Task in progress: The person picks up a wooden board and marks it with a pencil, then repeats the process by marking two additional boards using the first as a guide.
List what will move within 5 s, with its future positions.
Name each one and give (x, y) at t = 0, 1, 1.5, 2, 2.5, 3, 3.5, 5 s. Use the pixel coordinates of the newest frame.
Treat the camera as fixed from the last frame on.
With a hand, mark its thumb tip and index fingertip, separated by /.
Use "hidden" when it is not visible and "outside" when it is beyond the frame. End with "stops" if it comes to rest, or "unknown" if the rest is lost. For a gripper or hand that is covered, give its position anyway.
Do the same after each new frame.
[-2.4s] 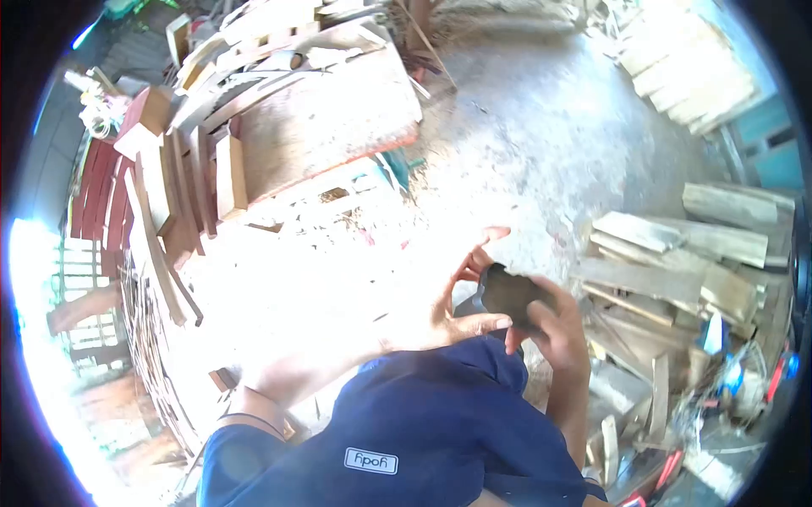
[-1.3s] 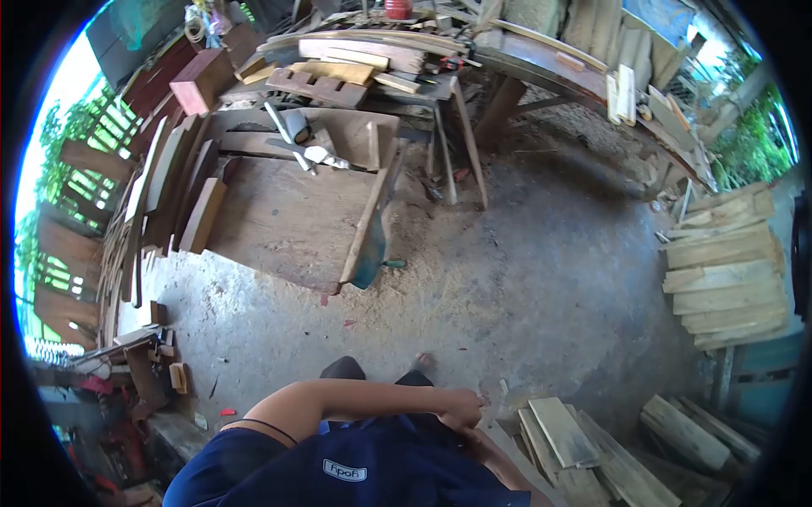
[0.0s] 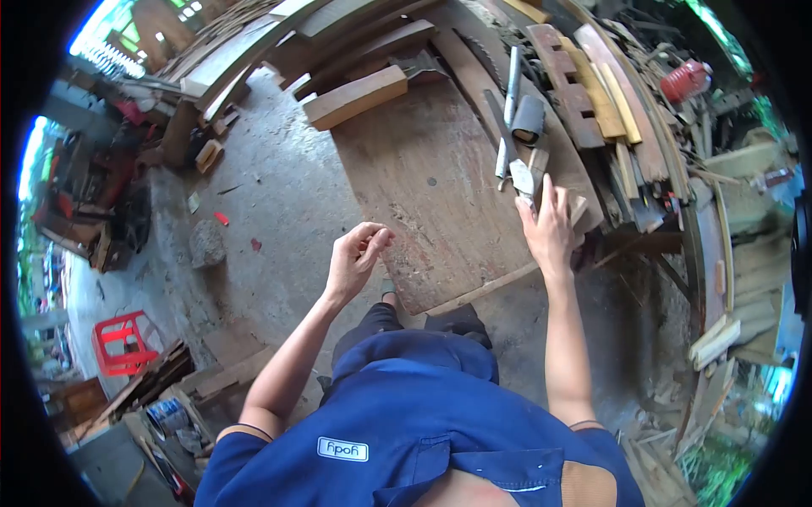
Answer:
metal file with cloth-wrapped handle: (513, 155) (489, 203) stops
thick wooden block: (357, 98) (361, 97) (357, 101) (362, 90) (372, 85) (371, 85) (374, 82) (365, 88)
yellow pencil: hidden hidden hidden hidden hidden hidden (437, 143) (446, 221)
left hand: (388, 235)/(394, 237) (341, 125)/(328, 91) (340, 130)/(325, 100) (348, 120)/(331, 92) (357, 113)/(339, 85) (357, 113)/(338, 86) (357, 113)/(338, 83) (455, 253)/(460, 229)
right hand: (526, 203)/(546, 182) (490, 232)/(500, 214) (430, 81)/(417, 58) (433, 88)/(429, 87) (431, 52)/(430, 48) (434, 56)/(436, 57) (442, 134)/(430, 122) (561, 210)/(567, 198)

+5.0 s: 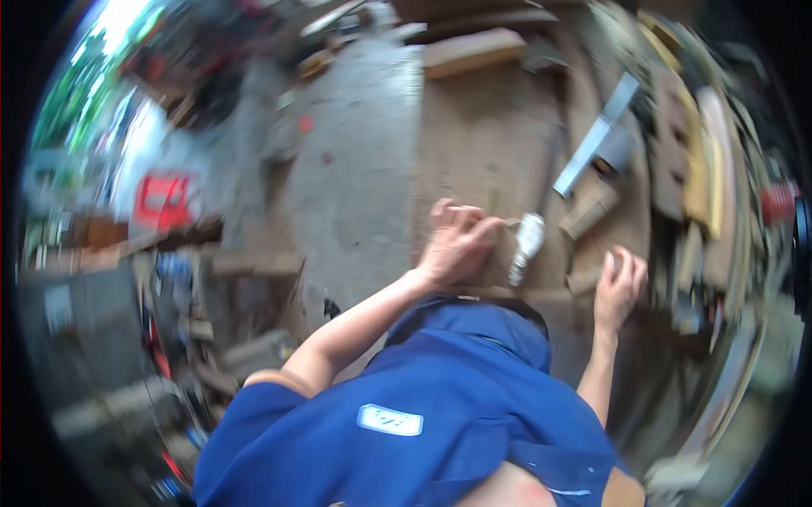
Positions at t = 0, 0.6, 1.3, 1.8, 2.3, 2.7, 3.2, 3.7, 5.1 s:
yellow pencil: (488, 209) (476, 190) (471, 176) (472, 175) (471, 172) (425, 161) (362, 193) (366, 205) (476, 253)
wide yellow marked board: (694, 162) (694, 162) (694, 162) (699, 155) (719, 164) (613, 164) (446, 200) (437, 189) (438, 189)
left hand: (484, 243)/(498, 223) (458, 209)/(466, 184) (461, 198)/(465, 175) (462, 197)/(468, 173) (459, 195)/(464, 169) (426, 190)/(419, 163) (368, 215)/(375, 212) (372, 228)/(379, 226) (410, 246)/(417, 229)
right hand: (606, 257)/(618, 249) (530, 235)/(535, 198) (692, 233)/(701, 229) (685, 205)/(710, 204) (734, 211)/(729, 209) (658, 270)/(644, 257) (484, 268)/(477, 266) (465, 264)/(473, 261) (464, 250)/(465, 241)

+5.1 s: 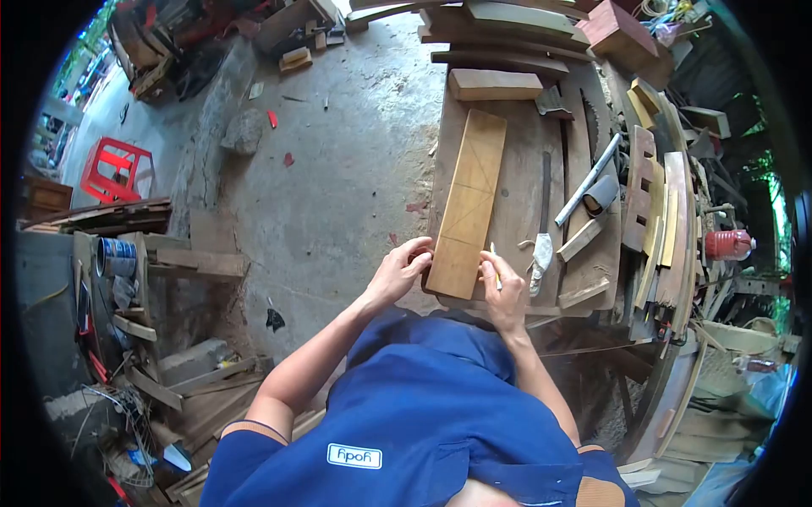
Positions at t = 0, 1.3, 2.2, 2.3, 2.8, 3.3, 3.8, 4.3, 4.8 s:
yellow pencil: (495, 266) (506, 245) (517, 249) (522, 251) (624, 285) (638, 299) (648, 310) (598, 283) (509, 277)
wide yellow marked board: (469, 203) (476, 213) (488, 204) (487, 203) (487, 198) (490, 200) (489, 199) (479, 195) (439, 185)
narrow pale wooden strip: (651, 264) (651, 264) (651, 264) (651, 264) (651, 264) (650, 262) (656, 256) (570, 195) (498, 209)
left hand: (427, 256)/(430, 240) (428, 285)/(445, 271) (462, 271)/(456, 243) (462, 275)/(457, 242) (461, 269)/(453, 226) (475, 269)/(455, 225) (471, 263)/(448, 228) (455, 265)/(454, 246) (415, 261)/(413, 236)
right hand: (486, 263)/(483, 255) (495, 240)/(501, 225) (514, 246)/(513, 238) (518, 249)/(519, 242) (628, 275)/(624, 270) (634, 295)/(644, 301) (644, 290)/(640, 294) (578, 267)/(579, 271) (480, 275)/(511, 276)

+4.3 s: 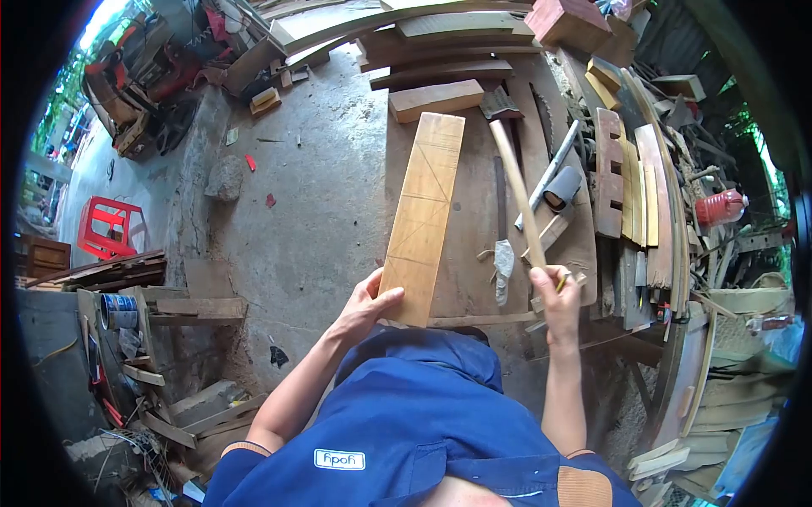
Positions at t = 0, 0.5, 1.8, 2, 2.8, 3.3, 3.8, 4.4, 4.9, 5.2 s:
yellow pencil: (561, 283) (465, 292) (532, 270) (553, 273) (651, 288) (657, 245) hidden hidden hidden hidden
wide yellow marked board: (422, 215) (379, 213) (493, 186) (522, 191) (660, 239) (646, 199) (634, 189) stops
narrow pale wooden strip: (520, 196) (448, 225) (436, 226) stops
left hand: (402, 288)/(405, 269) (364, 290)/(366, 266) (414, 282)/(410, 253) (412, 288)/(409, 257) (419, 281)/(415, 250) (421, 277)/(413, 247) (418, 274)/(410, 245) stops
right hand: (535, 270)/(539, 273) (434, 293)/(467, 290) (504, 260)/(503, 243) (532, 260)/(528, 246) (648, 266)/(649, 265) (645, 232)/(645, 230) (639, 219)/(635, 221) (647, 235)/(650, 231) (641, 251)/(646, 251) (641, 246)/(646, 251)

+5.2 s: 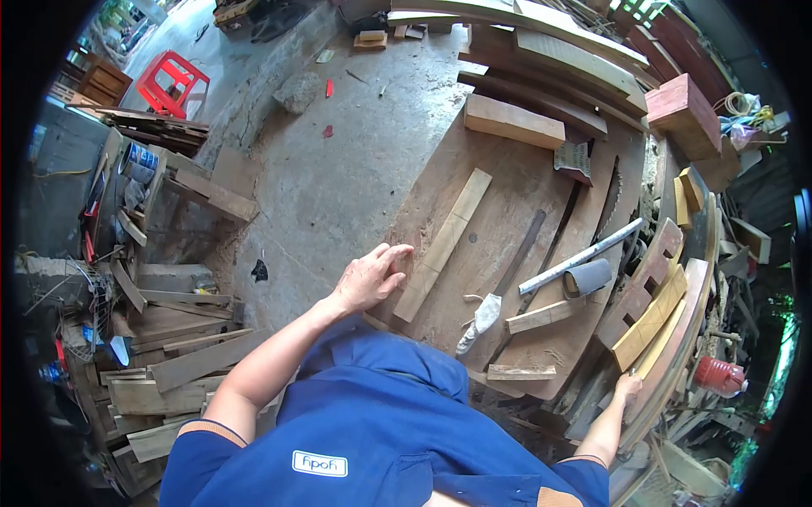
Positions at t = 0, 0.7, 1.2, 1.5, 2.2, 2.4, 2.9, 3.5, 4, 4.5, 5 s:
yellow pencil: hidden (690, 451) (576, 381) (499, 340) (432, 325) (429, 331) (419, 337) (401, 338) (409, 346) (413, 349) (415, 339)
narrow wooden strip with diagonal marks: hidden (681, 380) (483, 272) (394, 240) (343, 245) (344, 248) (345, 251) (337, 249) (352, 263) (369, 263) (373, 259)
left hand: (400, 278)/(410, 249) (398, 274)/(410, 247) (360, 218)/(392, 231) (313, 197)/(336, 204) (298, 200)/(308, 196) (302, 203)/(312, 199) (303, 208)/(313, 200) (310, 201)/(321, 194) (333, 203)/(337, 205) (342, 194)/(355, 205) (350, 187)/(365, 185)
right hand: (629, 370)/(631, 377) (700, 429)/(697, 428) (579, 347)/(570, 342) (497, 306)/(489, 298) (415, 307)/(411, 302) (407, 313)/(411, 299) (386, 324)/(408, 301) (379, 326)/(383, 327) (380, 335)/(389, 332) (398, 339)/(411, 321) (392, 329)/(409, 323)

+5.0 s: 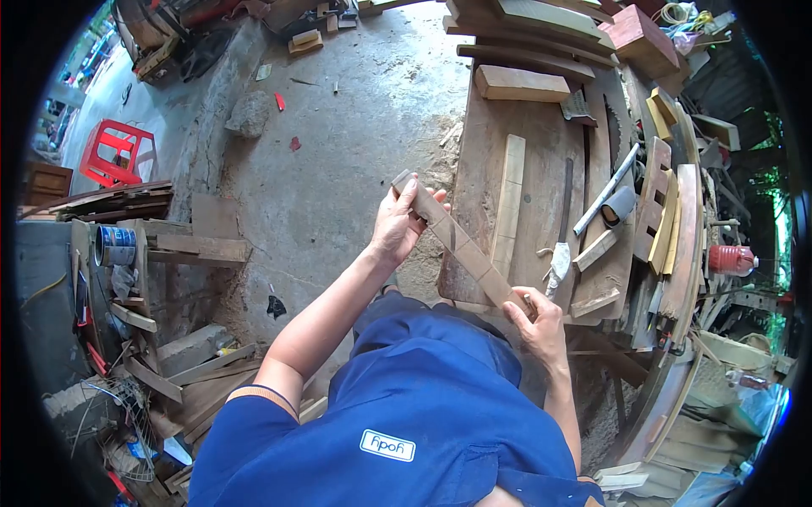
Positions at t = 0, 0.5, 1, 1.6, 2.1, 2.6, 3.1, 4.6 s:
yellow pencil: (529, 304) (517, 291) (519, 267) (505, 277) (508, 290) stops
narrow pale wooden strip: (507, 209) (507, 209) (510, 211) (500, 218) stops
narrow wooden strip with diagonal marks: (462, 246) (469, 235) (483, 220) stops
left hand: (409, 181)/(416, 177) (467, 218)/(451, 191) (482, 205)/(477, 168) (471, 244)/(471, 198) (472, 244)/(472, 197) (472, 245)/(472, 198) (475, 252)/(472, 200) (462, 297)/(492, 243)
right hand: (507, 304)/(514, 292) (496, 290)/(504, 279) (505, 268)/(524, 251) (491, 275)/(511, 257) (494, 311)/(511, 266) (496, 306)/(512, 260) stops

